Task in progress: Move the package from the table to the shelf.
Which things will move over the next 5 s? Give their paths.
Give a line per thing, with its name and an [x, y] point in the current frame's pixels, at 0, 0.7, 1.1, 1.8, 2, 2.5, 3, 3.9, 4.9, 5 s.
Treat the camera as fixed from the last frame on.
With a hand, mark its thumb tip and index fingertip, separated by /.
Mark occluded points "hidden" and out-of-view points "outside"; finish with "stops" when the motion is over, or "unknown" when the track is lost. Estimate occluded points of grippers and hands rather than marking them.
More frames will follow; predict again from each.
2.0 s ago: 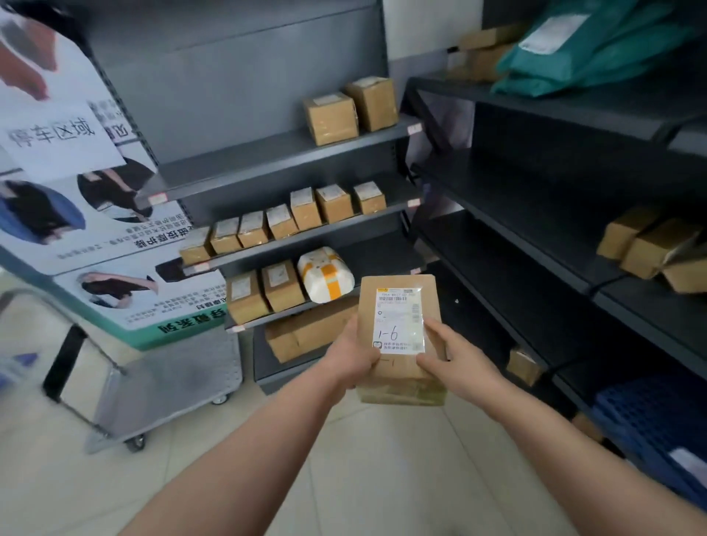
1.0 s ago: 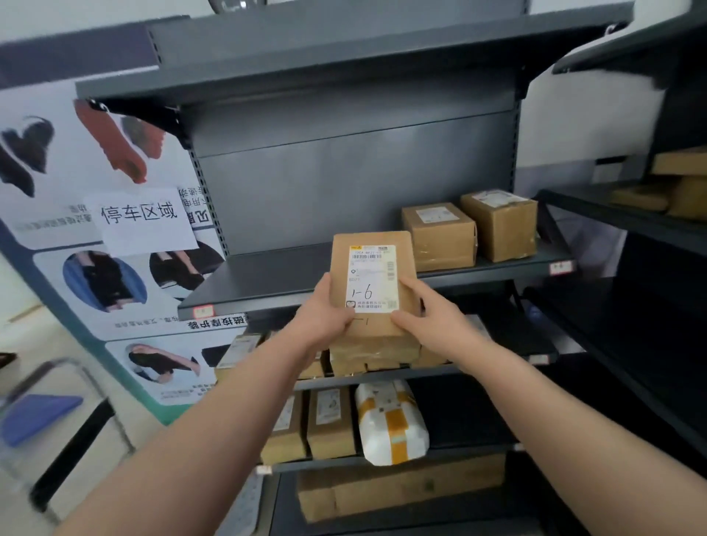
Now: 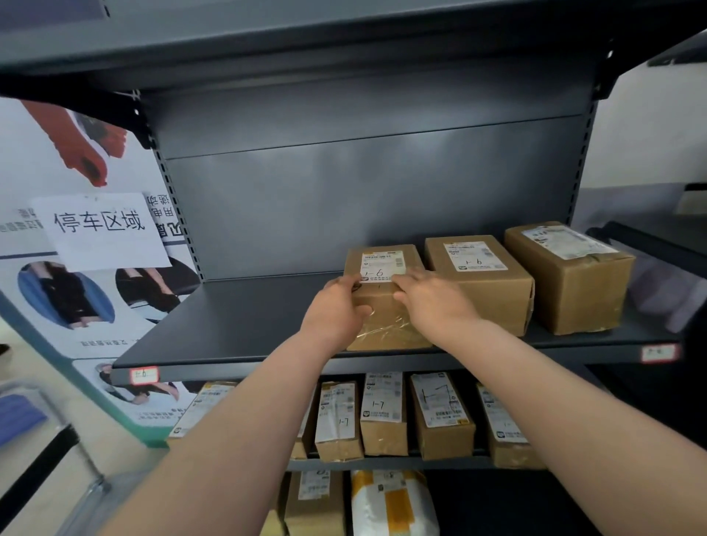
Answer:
left hand: [366, 305]/[358, 271] [357, 373]/[332, 322] outside/[446, 503] unknown
right hand: [397, 290]/[396, 276] [418, 373]/[424, 327] outside unknown

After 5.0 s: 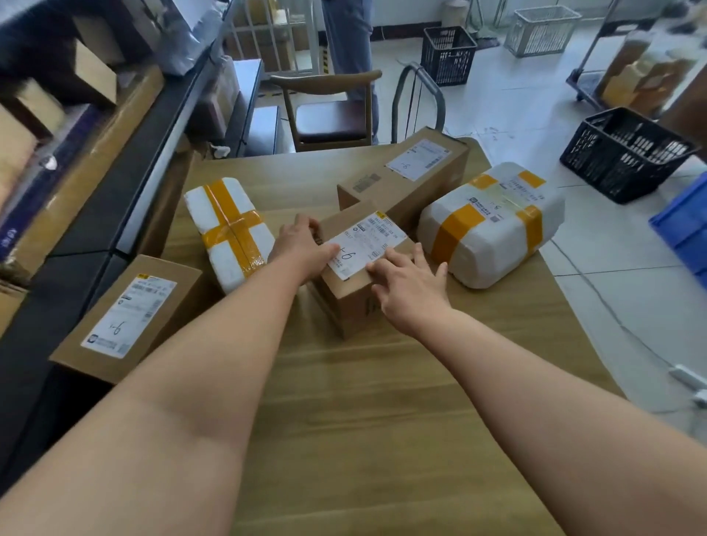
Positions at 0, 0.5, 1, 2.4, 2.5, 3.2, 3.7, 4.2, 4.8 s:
tall cardboard box with printed text: [360, 269] [368, 327] [442, 460] outside outside hidden hidden hidden hidden
left hand: [338, 243]/[317, 223] [339, 318]/[319, 313] [427, 499]/[396, 493] outside outside unknown
right hand: [373, 282]/[367, 261] [408, 322]/[394, 317] [526, 461]/[481, 457] outside outside unknown

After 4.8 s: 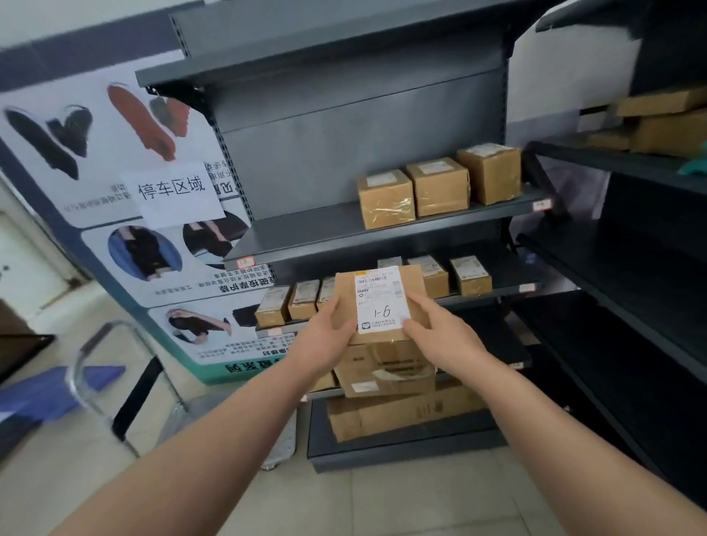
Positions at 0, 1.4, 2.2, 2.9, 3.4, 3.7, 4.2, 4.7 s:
tall cardboard box with printed text: [382, 328] [316, 199] [318, 195] hidden hidden hidden hidden hidden
left hand: [355, 317]/[335, 286] [301, 200]/[296, 179] [320, 188]/[316, 166] [639, 404]/[680, 364] unknown
right hand: [404, 316]/[407, 282] [330, 191]/[327, 169] [344, 196]/[345, 170] [702, 481]/outside unknown

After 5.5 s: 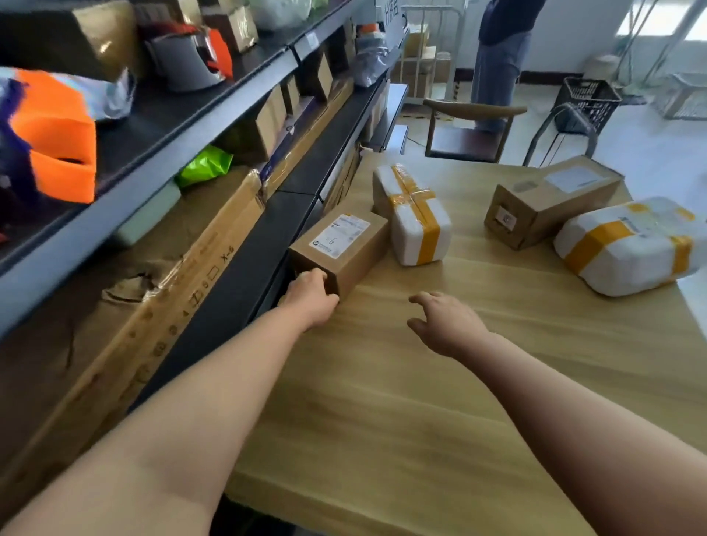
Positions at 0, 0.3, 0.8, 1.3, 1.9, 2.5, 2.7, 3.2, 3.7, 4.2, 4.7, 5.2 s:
flat cardboard box with white label: [340, 250] [343, 247] [354, 262] [411, 345] [435, 401] [436, 397] [438, 397] outside outside hidden hidden hidden
left hand: [336, 293]/[323, 271] [318, 247]/[312, 233] [339, 272]/[330, 249] [416, 380]/[387, 343] [437, 440]/[401, 383] [429, 436]/[400, 382] [429, 437]/[400, 384] outside unknown
right hand: [407, 316]/[409, 293] [353, 267]/[357, 242] [367, 277]/[367, 260] [453, 363]/[442, 346] [482, 425]/[466, 383] [480, 425]/[466, 378] [481, 425]/[466, 377] outside/[459, 514] outside unknown

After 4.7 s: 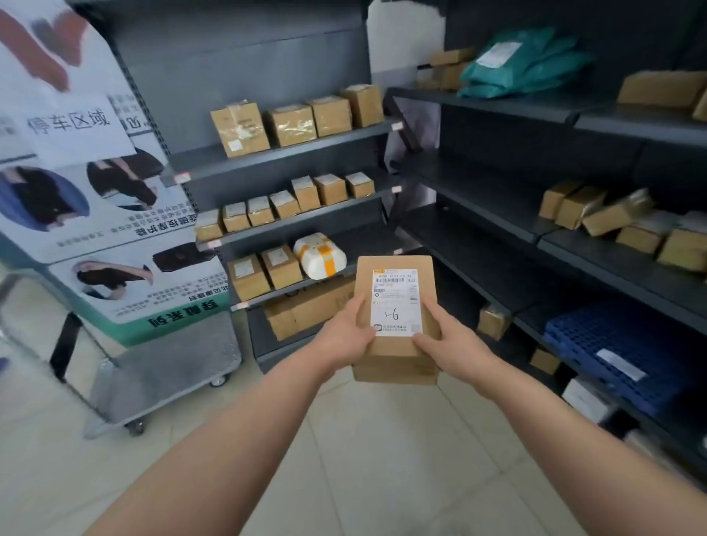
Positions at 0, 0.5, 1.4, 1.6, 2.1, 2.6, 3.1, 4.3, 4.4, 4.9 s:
flat cardboard box with white label: [395, 317] [319, 220] [191, 150] [181, 123] [189, 130] [182, 130] [176, 132] hidden hidden hidden
left hand: [372, 325]/[360, 285] [305, 232]/[286, 207] [177, 155]/[165, 135] [171, 130]/[158, 111] [176, 137]/[177, 132] [176, 144]/[176, 132] [230, 152]/[237, 143] [505, 524]/[556, 529] outside unknown
right hand: [416, 331]/[423, 286] [336, 226]/[334, 197] [203, 152]/[206, 130] [193, 127]/[195, 108] [202, 128]/[187, 122] [200, 132]/[186, 118] [259, 165]/[256, 154] outside outside unknown

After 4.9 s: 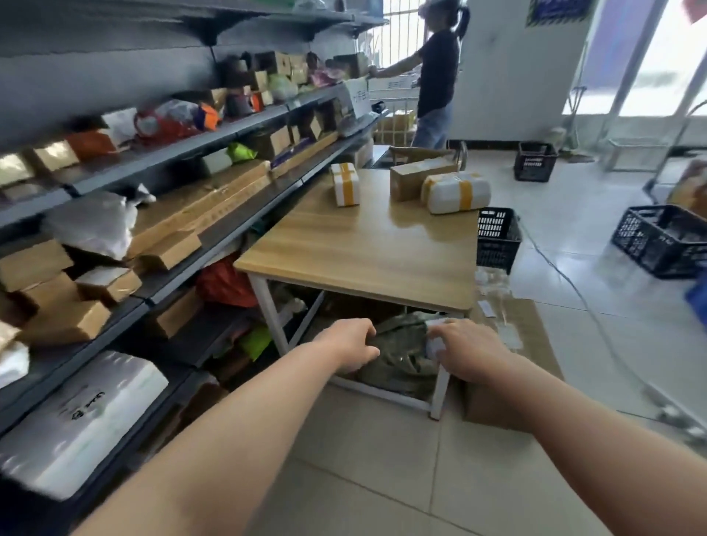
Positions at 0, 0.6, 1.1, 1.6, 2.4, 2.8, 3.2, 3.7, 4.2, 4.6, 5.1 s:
large white foam box with orange tape: [455, 192] [455, 192] [455, 192] [455, 192] [457, 190] [449, 200] [433, 221] [420, 247] [422, 248] [422, 252] [384, 285]
left hand: [379, 350]/[374, 330] [410, 262]/[407, 251] [440, 207]/[434, 200] [438, 185]/[434, 179] [445, 184]/[443, 173] [440, 197]/[431, 187] [425, 223]/[413, 210] [414, 243]/[401, 231] [409, 240]/[396, 235] [410, 248]/[394, 245] [380, 288]/[357, 293]
right hand: [443, 347]/[428, 334] [466, 272]/[459, 265] [476, 212]/[472, 208] [471, 192]/[468, 188] [460, 181]/[465, 179] [453, 189]/[458, 188] [438, 209]/[441, 206] [430, 235]/[431, 227] [425, 245]/[432, 231] [431, 249]/[431, 235] [399, 274]/[383, 261]

